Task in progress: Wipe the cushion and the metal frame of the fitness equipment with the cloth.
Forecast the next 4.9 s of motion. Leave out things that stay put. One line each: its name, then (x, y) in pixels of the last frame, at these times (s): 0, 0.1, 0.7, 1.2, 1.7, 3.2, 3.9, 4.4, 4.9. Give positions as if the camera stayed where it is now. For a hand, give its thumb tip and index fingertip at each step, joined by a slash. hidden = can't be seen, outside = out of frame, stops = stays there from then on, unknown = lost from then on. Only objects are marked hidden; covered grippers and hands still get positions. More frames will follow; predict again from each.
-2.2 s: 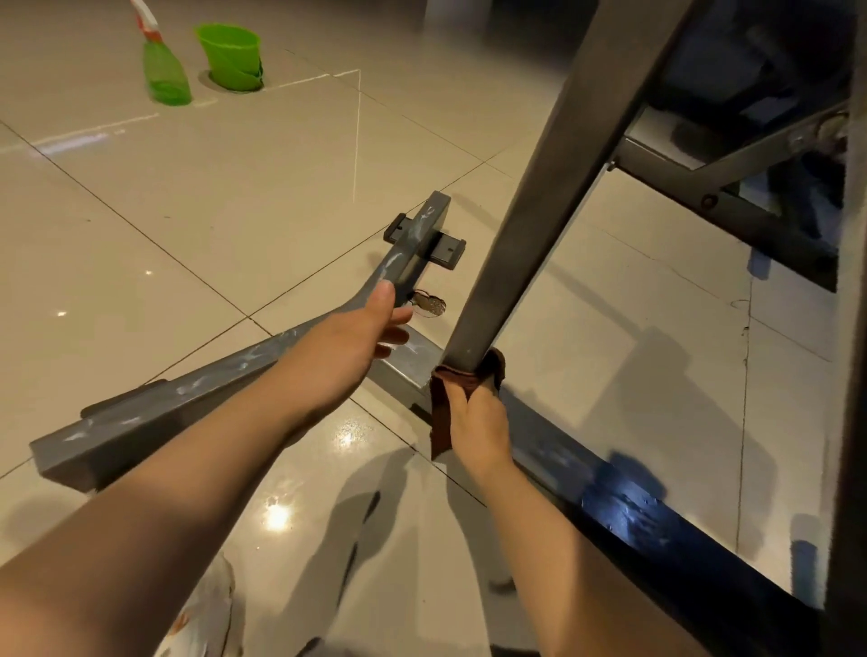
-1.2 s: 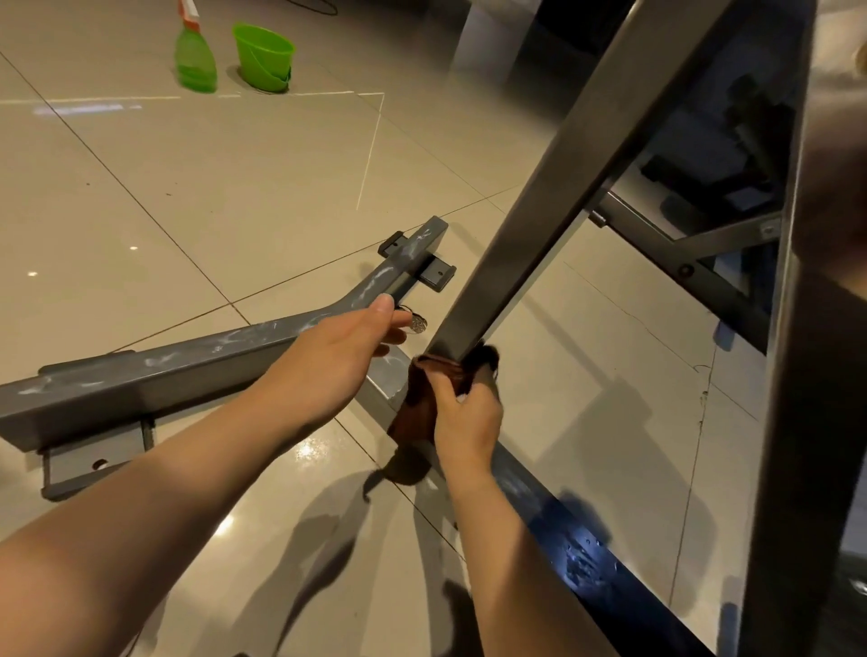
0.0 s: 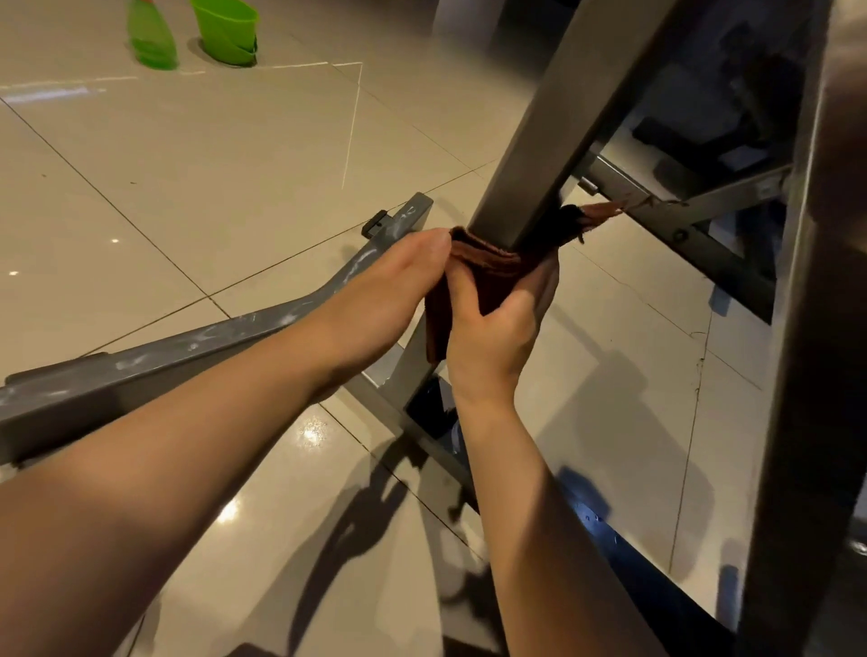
reddish-brown cloth: (490, 271) (470, 299) (435, 405) (486, 480) (450, 559) (501, 462) (548, 502) (488, 445) (626, 577)
left hand: (443, 229)/(469, 229) (441, 248)/(465, 250) (416, 353)/(418, 313) (471, 490)/(474, 486) (498, 541)/(504, 526) (440, 343)/(428, 293) (450, 374)/(425, 293) (444, 395)/(426, 297) (439, 399)/(426, 297)
right hand: (450, 255)/(538, 239) (427, 293)/(515, 278) (418, 404)/(438, 387) (472, 503)/(512, 445) (447, 592)/(469, 503) (471, 494)/(475, 462) (522, 519)/(542, 478) (453, 430)/(480, 407) (594, 601)/(626, 551)

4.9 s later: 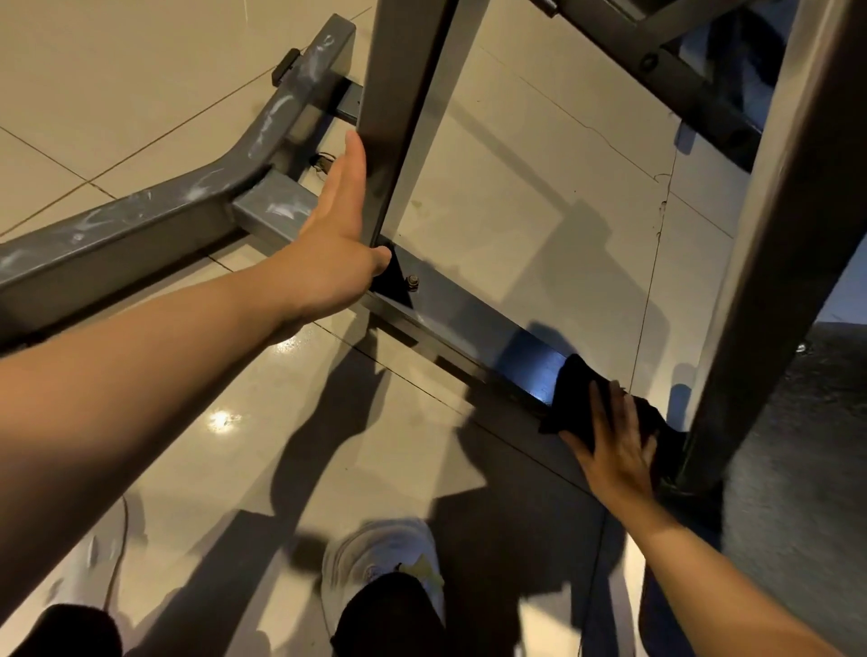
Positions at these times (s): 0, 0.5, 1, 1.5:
reddish-brown cloth: (593, 404) (446, 314) (573, 402) (473, 352)
right hand: (565, 428)/(593, 382) (412, 340)/(437, 299) (556, 432)/(567, 378) (473, 385)/(473, 328)

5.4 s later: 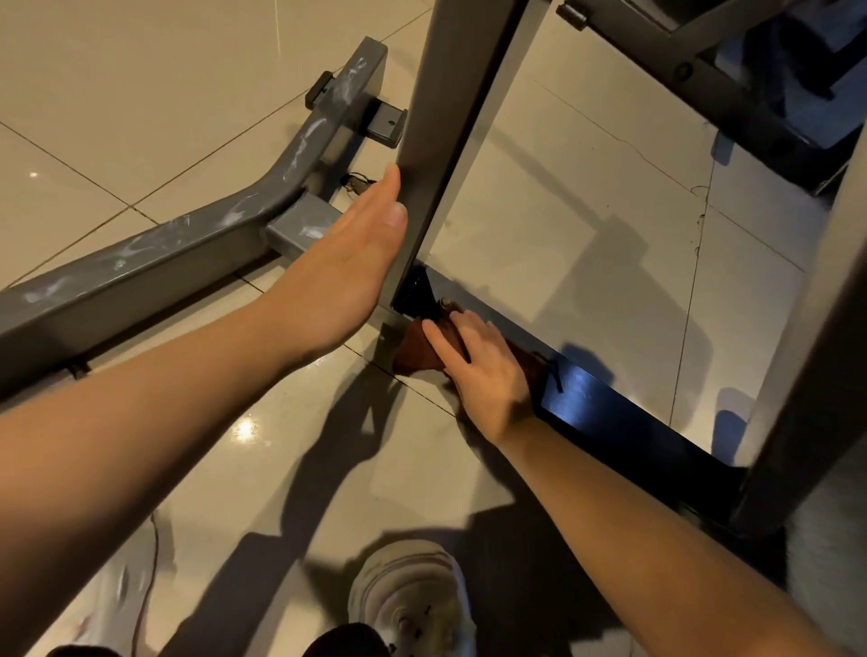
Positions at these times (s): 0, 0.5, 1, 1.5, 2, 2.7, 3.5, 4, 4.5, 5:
reddish-brown cloth: hidden (614, 437) (456, 344) (634, 459) (548, 535) hidden hidden hidden hidden hidden

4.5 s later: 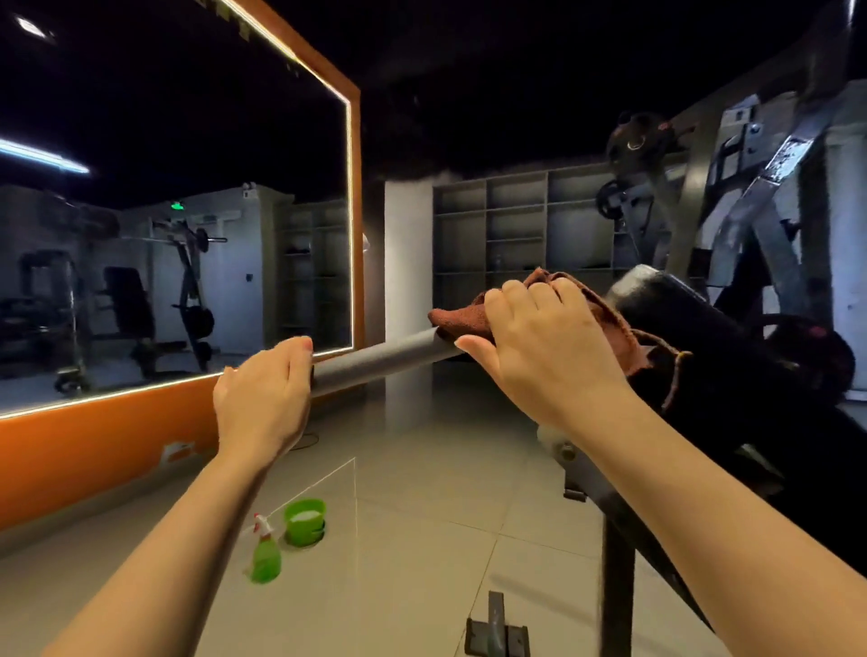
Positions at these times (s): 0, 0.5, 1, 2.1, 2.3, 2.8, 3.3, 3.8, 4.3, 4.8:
reddish-brown cloth: (555, 318) (501, 321) (451, 342) (397, 359) (326, 391) (455, 331) (411, 351) (412, 330) (415, 348) (452, 338)
left hand: (298, 342)/(306, 351) (272, 350)/(297, 348) (236, 333)/(274, 308) (215, 343)/(256, 315) (198, 343)/(243, 309) (209, 332)/(253, 298) (236, 335)/(255, 304) (205, 336)/(245, 297) (236, 335)/(260, 305) (242, 340)/(262, 311)
right hand: (460, 330)/(499, 312) (408, 338)/(449, 305) (363, 313)/(383, 322) (334, 327)/(358, 347) (238, 398)/(271, 371) (418, 316)/(447, 322) (362, 324)/(370, 334) (367, 326)/(401, 336) (365, 326)/(379, 325) (410, 333)/(429, 312)

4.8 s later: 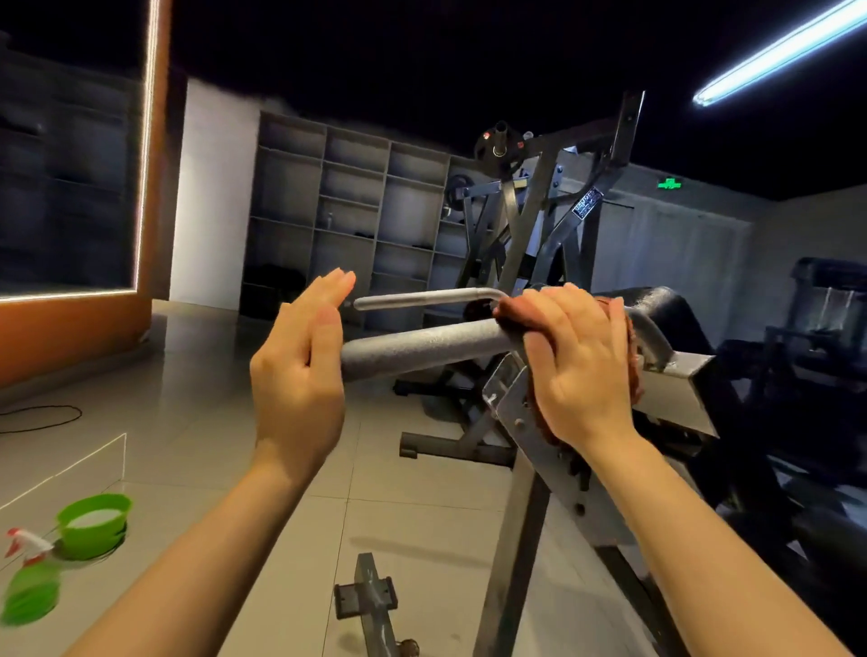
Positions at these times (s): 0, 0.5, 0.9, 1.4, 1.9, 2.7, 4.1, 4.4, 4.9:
reddish-brown cloth: (569, 332) (545, 353) (334, 404) outside outside (170, 631) (444, 341) (588, 325) (616, 319)
left hand: (326, 306)/(347, 268) (339, 370)/(338, 300) (241, 448)/(267, 376) (303, 589)/(292, 606) outside/(318, 620) (242, 589)/(214, 562) (459, 385)/(491, 374) (518, 413)/(550, 387) (531, 418)/(561, 383)
right hand: (529, 322)/(515, 298) (479, 349)/(451, 321) (292, 459)/(300, 397) (288, 634)/outside (348, 642)/(349, 574) (228, 608)/(213, 593) (435, 401)/(485, 334) (588, 334)/(603, 297) (606, 333)/(626, 305)

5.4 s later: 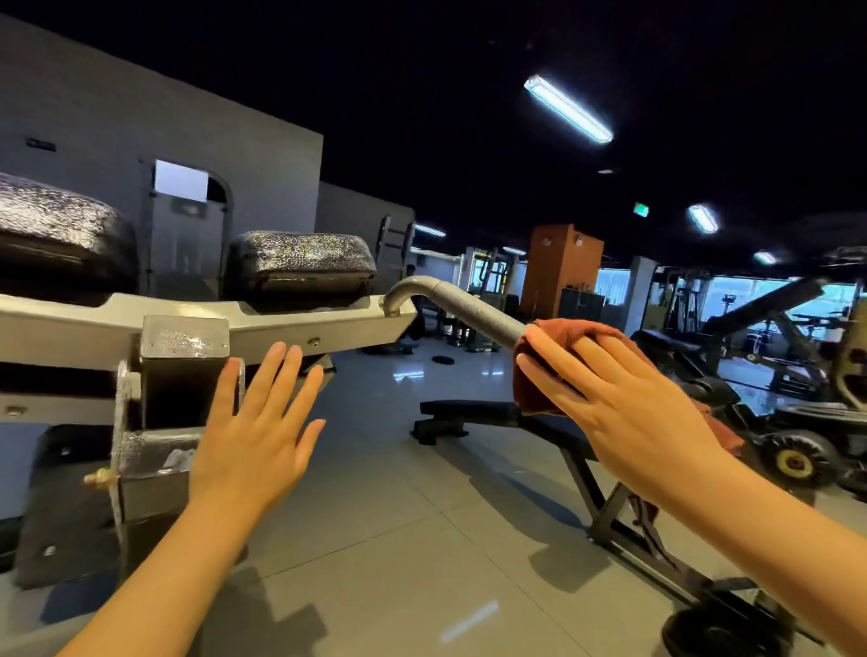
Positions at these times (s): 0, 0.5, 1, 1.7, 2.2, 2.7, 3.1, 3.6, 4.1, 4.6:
reddish-brown cloth: (583, 366) (466, 293) (505, 322) (589, 518) outside outside outside outside outside outside
left hand: (317, 419)/(305, 363) (322, 426)/(313, 367) (319, 418)/(308, 363) (579, 485)/(573, 441) outside outside outside outside outside outside
right hand: (596, 403)/(546, 357) (429, 309)/(392, 276) (479, 352)/(437, 304) (609, 508)/(556, 446) outside/(409, 613) outside outside outside outside outside

